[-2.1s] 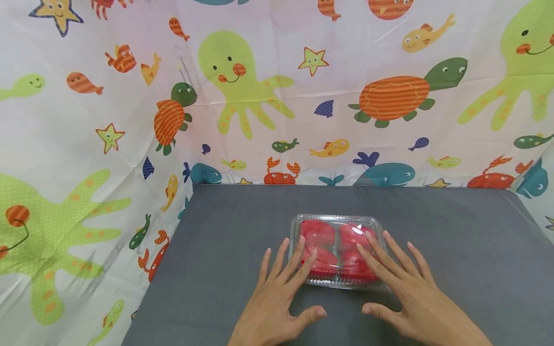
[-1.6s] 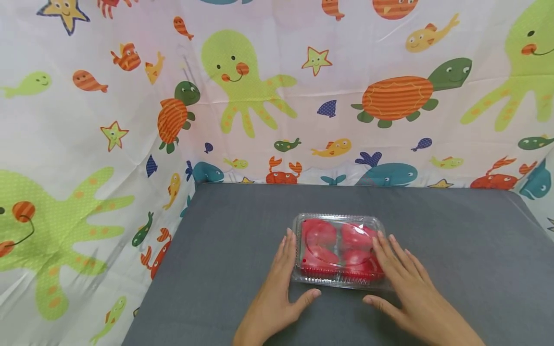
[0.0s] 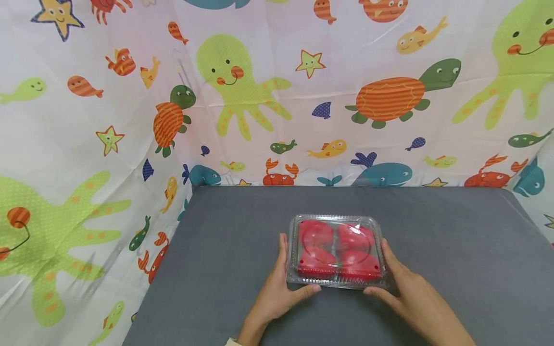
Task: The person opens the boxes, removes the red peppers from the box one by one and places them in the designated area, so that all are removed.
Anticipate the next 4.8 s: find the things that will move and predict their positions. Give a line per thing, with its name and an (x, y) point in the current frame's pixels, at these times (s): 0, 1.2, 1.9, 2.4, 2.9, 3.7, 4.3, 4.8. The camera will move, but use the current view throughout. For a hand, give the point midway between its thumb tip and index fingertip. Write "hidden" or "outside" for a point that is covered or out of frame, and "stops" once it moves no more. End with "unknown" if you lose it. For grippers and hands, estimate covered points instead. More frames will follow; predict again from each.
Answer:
left hand: (301, 257) (300, 255) (298, 255) (294, 252) (293, 251) stops
right hand: (373, 264) (373, 265) (372, 269) (371, 269) (374, 272) (382, 262) (386, 243) (387, 229)

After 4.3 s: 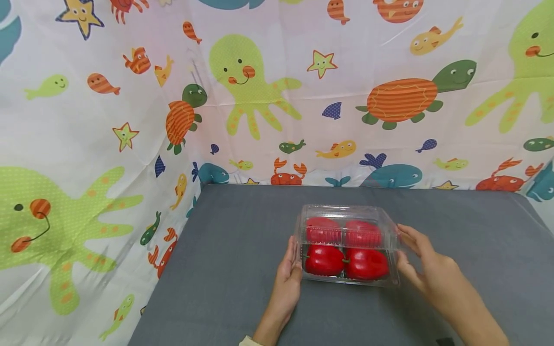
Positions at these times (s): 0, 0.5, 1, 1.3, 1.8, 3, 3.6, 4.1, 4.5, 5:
clear plastic clamshell box: (346, 246) (346, 245) (347, 244) (348, 243) (348, 241) (347, 235) (347, 234) (347, 232) stops
right hand: (396, 244) (397, 230) (399, 221) (398, 217) (398, 209) (392, 199) (390, 197) (387, 196) stops

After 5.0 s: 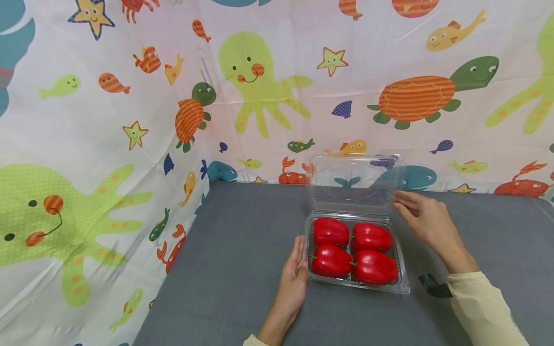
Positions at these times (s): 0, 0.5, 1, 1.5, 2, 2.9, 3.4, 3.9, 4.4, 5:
right hand: (394, 200) (393, 200) (392, 202) (391, 202) (391, 203) (390, 205) (390, 207) (392, 209) (384, 222) (366, 260)

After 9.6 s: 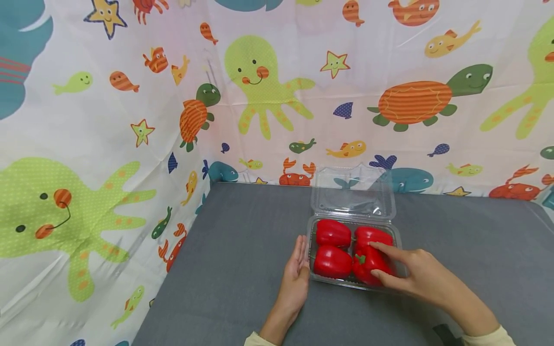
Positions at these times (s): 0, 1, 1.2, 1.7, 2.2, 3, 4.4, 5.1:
red bell pepper: (374, 264) (374, 264) (375, 263) (381, 254) (393, 240) (407, 226) (428, 217) (427, 218)
right hand: (372, 261) (374, 262) (375, 260) (382, 253) (392, 243) (407, 231) (429, 220) (424, 219)

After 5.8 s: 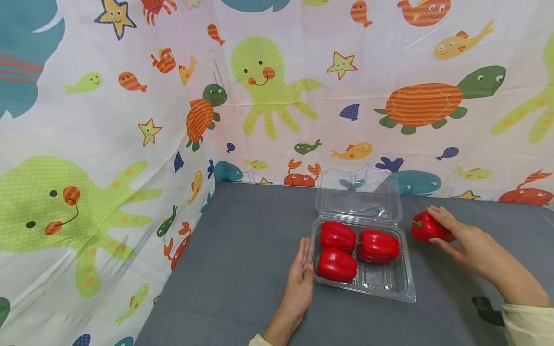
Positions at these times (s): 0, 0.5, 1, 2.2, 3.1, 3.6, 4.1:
right hand: (428, 226) (429, 227) (430, 230) (431, 228) (426, 226) (401, 230) (383, 238)

